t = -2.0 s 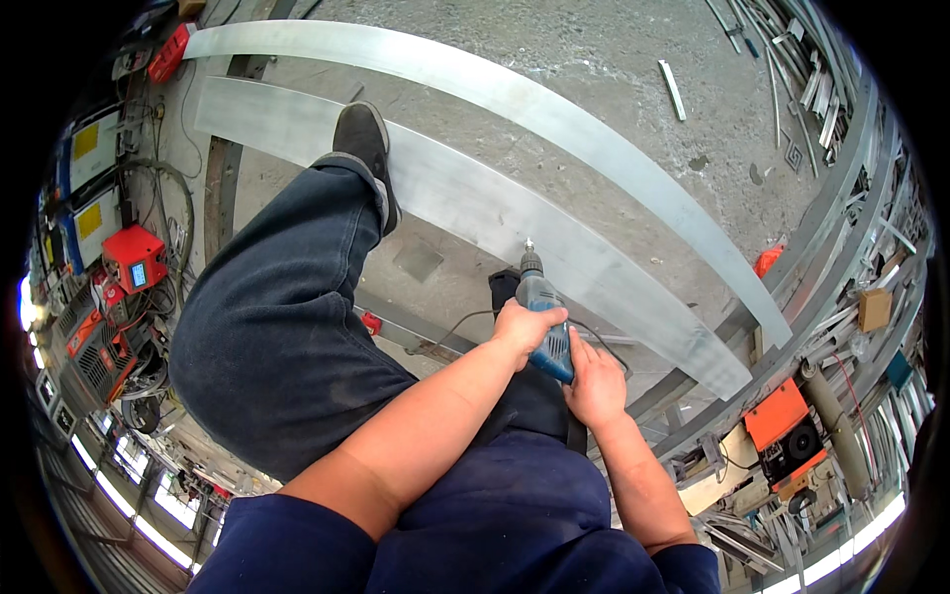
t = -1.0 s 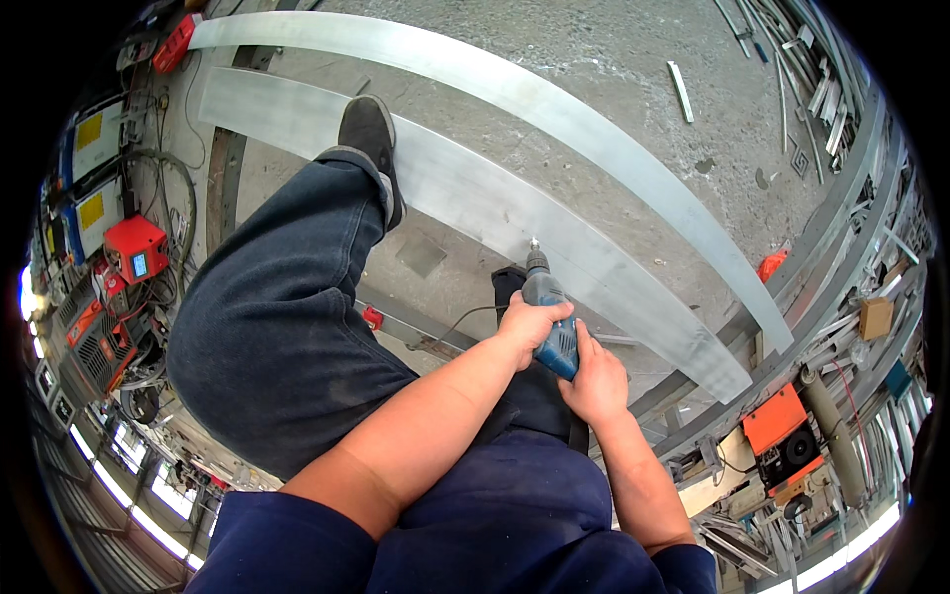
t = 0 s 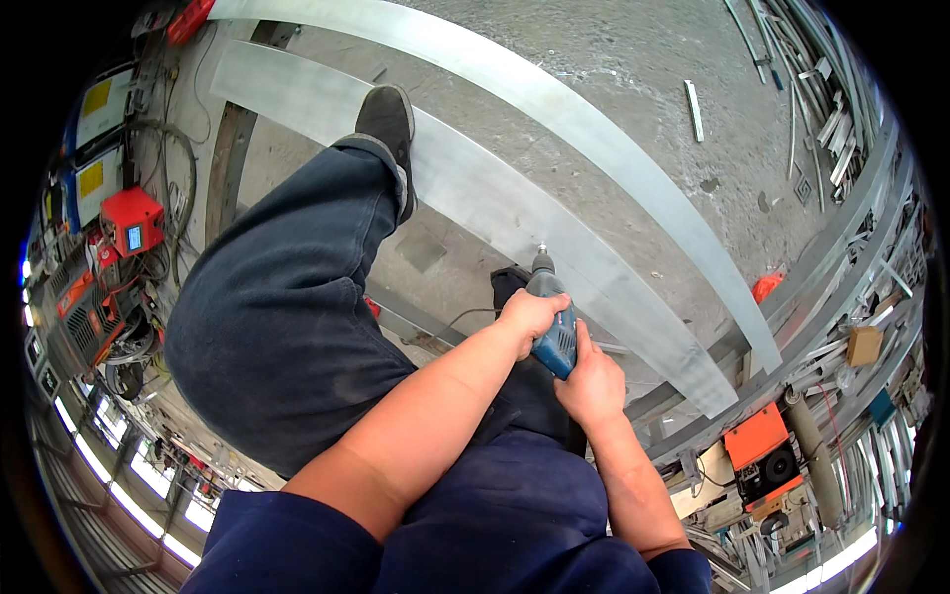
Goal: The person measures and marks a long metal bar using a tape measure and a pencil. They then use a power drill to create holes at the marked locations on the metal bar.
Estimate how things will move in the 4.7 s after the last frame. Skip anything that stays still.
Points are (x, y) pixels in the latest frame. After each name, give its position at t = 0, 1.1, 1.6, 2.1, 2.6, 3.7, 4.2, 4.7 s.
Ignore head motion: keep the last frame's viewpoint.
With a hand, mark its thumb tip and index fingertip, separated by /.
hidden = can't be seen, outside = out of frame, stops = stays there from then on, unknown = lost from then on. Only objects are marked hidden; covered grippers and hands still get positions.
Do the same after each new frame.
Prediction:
blue corded power drill: (551, 315) (559, 320) (557, 319) (559, 314) (555, 299) (568, 315) (586, 306) (591, 296)
left hand: (568, 296)/(550, 301) (573, 311)/(546, 307) (567, 309)/(542, 305) (575, 294)/(563, 306) (557, 263)/(567, 288) (572, 291)/(558, 301) (601, 286)/(594, 301) (605, 273)/(601, 290)
right hand: (562, 381)/(584, 323) (571, 390)/(591, 330) (567, 386)/(588, 327) (575, 378)/(592, 317) (592, 348)/(589, 297) (593, 377)/(598, 316) (620, 357)/(613, 300) (636, 341)/(619, 285)

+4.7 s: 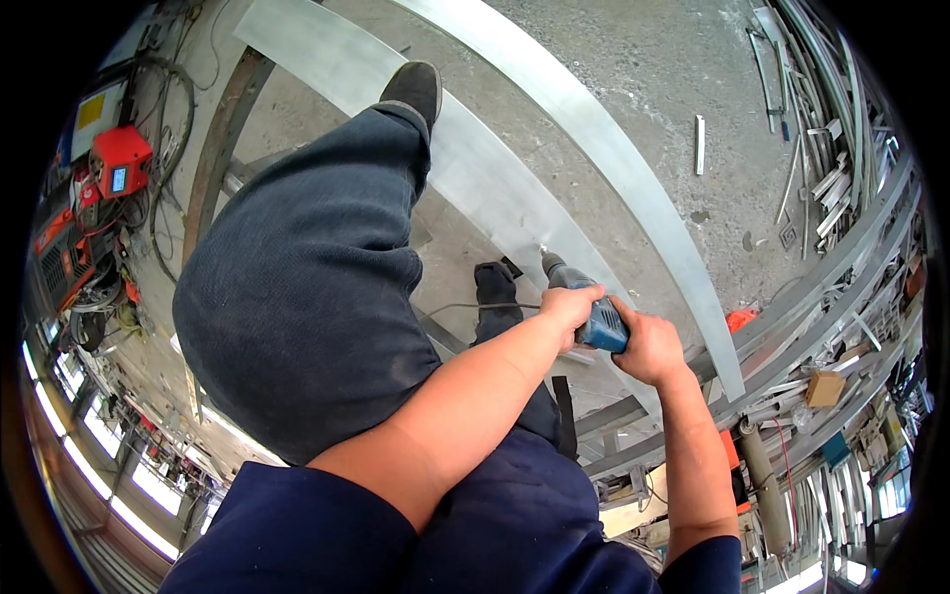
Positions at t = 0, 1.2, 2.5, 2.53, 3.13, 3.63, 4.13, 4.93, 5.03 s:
blue corded power drill: (585, 304) (579, 319) (596, 300) (596, 300) (572, 310) (566, 312) (566, 312) (563, 304) (566, 305)
left hand: (602, 284)/(594, 300) (592, 306)/(563, 308) (601, 280)/(596, 294) (602, 280)/(596, 294) (588, 288)/(587, 302) (585, 289)/(582, 304) (581, 287)/(582, 302) (580, 276)/(582, 292) (581, 277)/(582, 292)
right hand: (623, 353)/(614, 298) (604, 379)/(606, 320) (632, 348)/(621, 292) (632, 348)/(621, 291) (606, 359)/(600, 307) (601, 362)/(596, 308) (601, 357)/(596, 306) (601, 346)/(593, 293) (598, 349)/(593, 295)

